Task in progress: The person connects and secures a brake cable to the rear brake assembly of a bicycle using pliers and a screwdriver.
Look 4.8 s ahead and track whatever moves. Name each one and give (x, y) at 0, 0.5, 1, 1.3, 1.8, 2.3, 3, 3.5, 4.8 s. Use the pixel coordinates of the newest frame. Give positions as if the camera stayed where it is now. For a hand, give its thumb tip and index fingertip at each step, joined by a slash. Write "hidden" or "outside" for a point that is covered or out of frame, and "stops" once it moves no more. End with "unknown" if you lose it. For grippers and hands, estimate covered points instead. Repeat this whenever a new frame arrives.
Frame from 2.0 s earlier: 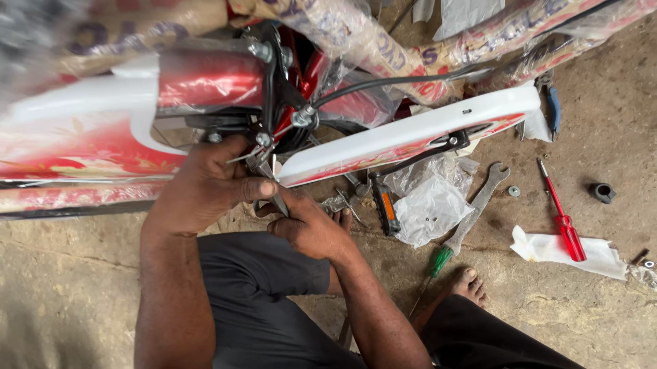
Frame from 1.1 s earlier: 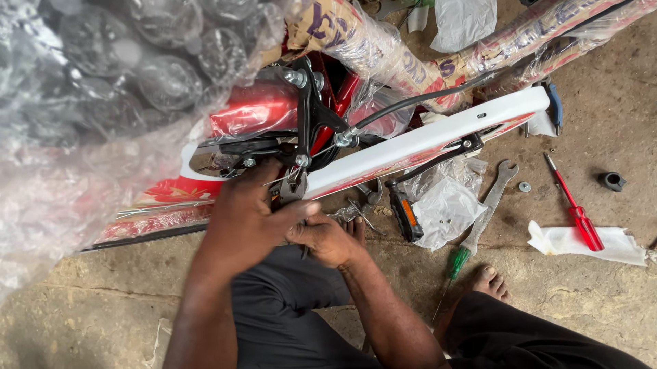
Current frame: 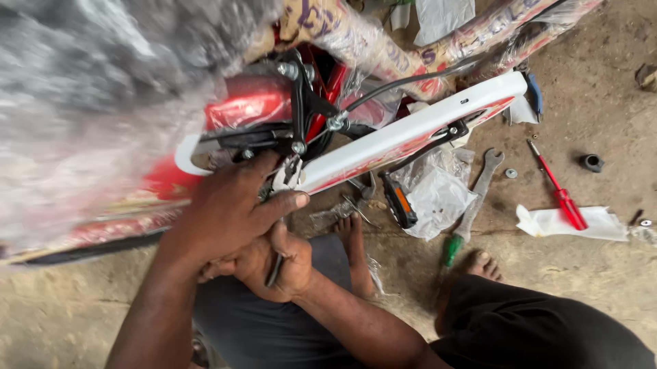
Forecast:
metal pliers: (283, 205) (283, 204) (333, 188) (339, 161) (314, 151) (346, 125) (358, 135) (385, 222) (351, 158)
left hand: (302, 200)/(284, 160) (299, 198)/(290, 163) (278, 176)/(253, 153) (290, 171)/(252, 146) (270, 163)/(240, 150) (278, 152)/(259, 140) (280, 152)/(248, 133) (286, 158)/(244, 127) (300, 158)/(279, 166)
right hand: (286, 221)/(222, 228) (279, 217)/(230, 243) (331, 225)/(333, 188) (363, 187)/(347, 133) (352, 147)/(311, 128) (366, 148)/(357, 107) (357, 160)/(370, 120) (372, 230)/(377, 217) (378, 173)/(359, 165)

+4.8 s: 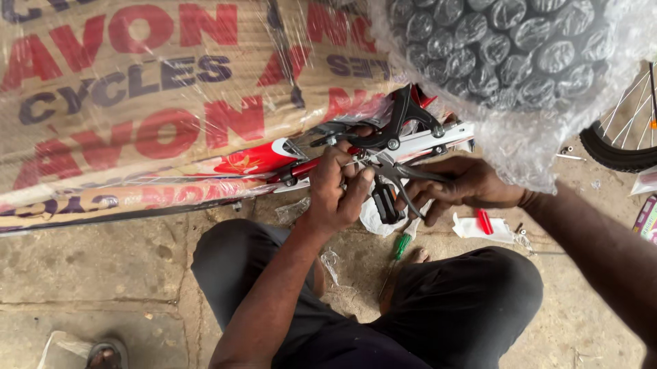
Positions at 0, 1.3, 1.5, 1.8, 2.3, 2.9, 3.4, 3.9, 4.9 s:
metal pliers: (398, 174) (355, 215) (356, 211) (371, 205) (349, 196) (348, 184) (344, 183) (351, 220) (361, 277)
left hand: (367, 167)/(349, 171) (363, 198)/(349, 192) (363, 192)/(342, 191) (363, 199)/(344, 192) (370, 199)/(362, 174) (373, 192)/(361, 155) (375, 196)/(364, 156) (378, 191)/(373, 167) (372, 183)/(373, 178)
right hand: (430, 188)/(398, 181) (337, 249)/(317, 208) (324, 234)/(314, 211) (341, 255)/(327, 201) (320, 242)/(310, 211) (316, 254)/(311, 248) (302, 230)/(292, 225) (300, 231)/(307, 194) (392, 226)/(394, 225)

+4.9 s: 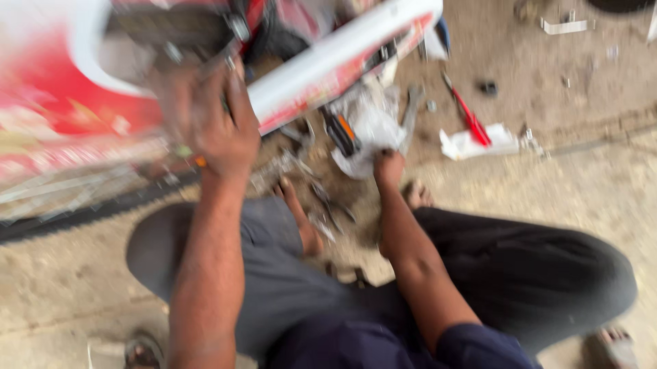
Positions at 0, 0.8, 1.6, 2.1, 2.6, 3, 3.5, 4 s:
left hand: (232, 64)/(223, 53) (228, 64)/(219, 53) (220, 71)/(212, 47) (223, 75)/(216, 55) (225, 57)/(216, 41) (236, 65)/(226, 48) (235, 90)/(227, 72) (238, 72)/(224, 49)
right hand: (378, 152)/(381, 151) (295, 82)/(299, 75) (241, 69)/(235, 56) (243, 60)/(238, 55) (237, 65)/(245, 39) (244, 69)/(253, 49) (247, 71)/(251, 53) (252, 73)/(251, 45)

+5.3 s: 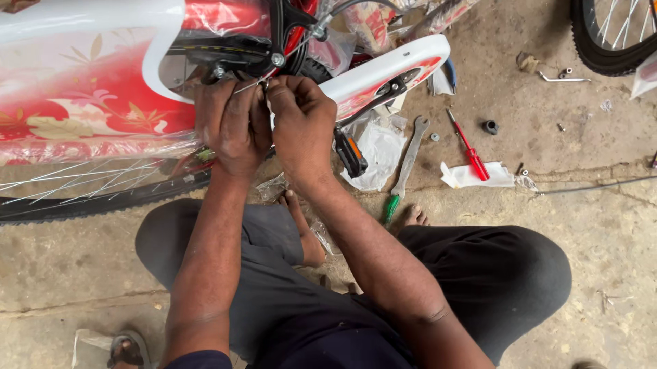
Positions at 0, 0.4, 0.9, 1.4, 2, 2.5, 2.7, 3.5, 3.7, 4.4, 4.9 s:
red screwdriver: (470, 151) (470, 151) (470, 151) (498, 152) (402, 113) (402, 137) (410, 147) (478, 164) (449, 170) (417, 174) (426, 136)
left hand: (259, 84)/(255, 73) (289, 91)/(276, 80) (273, 80)/(261, 71) (301, 80)/(287, 71) (293, 91)/(277, 84) (281, 101)/(271, 104) (295, 150)/(278, 148) (368, 161)/(379, 142) (362, 165)/(371, 153) (355, 160)/(368, 160) (288, 103)/(272, 91)
right hand: (276, 82)/(269, 88) (302, 102)/(297, 84) (486, 147)/(487, 137) (495, 167)/(492, 165) (394, 148)/(405, 118) (395, 171)/(392, 144) (406, 176)/(398, 149) (459, 172)/(464, 143) (444, 171)/(445, 144) (429, 183)/(417, 161) (422, 160)/(422, 131)

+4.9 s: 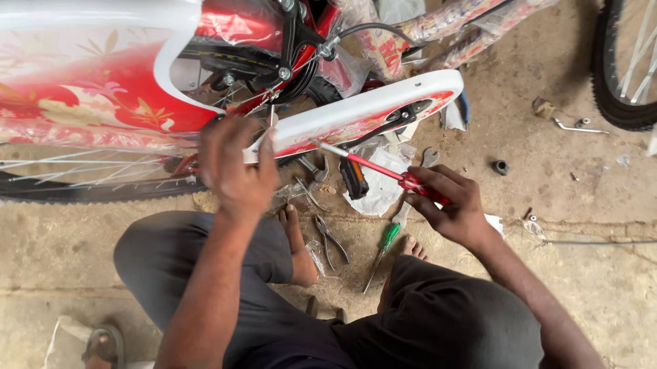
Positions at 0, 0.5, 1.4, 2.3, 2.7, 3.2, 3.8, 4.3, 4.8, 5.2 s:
red screwdriver: (404, 179) (381, 175) (374, 170) (365, 179) (372, 177) (375, 168) (363, 193) (404, 122) (414, 122) (424, 83)
left hand: (274, 129)/(257, 118) (285, 110)/(268, 97) (283, 115)/(267, 103) (288, 115)/(269, 104) (285, 108)/(271, 103) (284, 112)/(271, 104) (281, 109)/(272, 101) (277, 105)/(263, 97) (275, 104)/(262, 100) (279, 100)/(263, 98)
right hand: (408, 198)/(411, 170) (385, 193)/(398, 168) (378, 189)/(390, 161) (377, 197)/(374, 176) (374, 193)/(383, 168) (377, 182)/(391, 160) (365, 195)/(358, 175) (397, 123)/(374, 97) (367, 128)/(355, 88) (370, 91)/(378, 73)

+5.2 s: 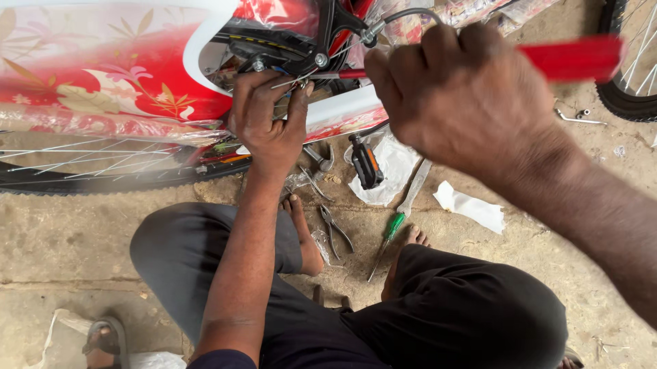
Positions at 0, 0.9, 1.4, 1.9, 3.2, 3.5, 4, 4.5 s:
red screwdriver: (462, 67) (354, 138) (338, 125) (333, 130) (333, 120) (338, 118) (346, 121) (365, 90)
left hand: (304, 84)/(291, 81) (304, 92)/(290, 81) (300, 93)/(295, 76) (300, 87)/(298, 77) (299, 94)/(299, 72) (306, 97)/(307, 64) (310, 85)/(312, 65) (316, 92)/(316, 68)
right hand: (407, 74)/(415, 56) (329, 95)/(335, 84) (312, 94)/(318, 74) (313, 94)/(320, 79) (311, 87)/(320, 77) (318, 84)/(327, 69) (321, 87)/(331, 70) (327, 84)/(346, 70)

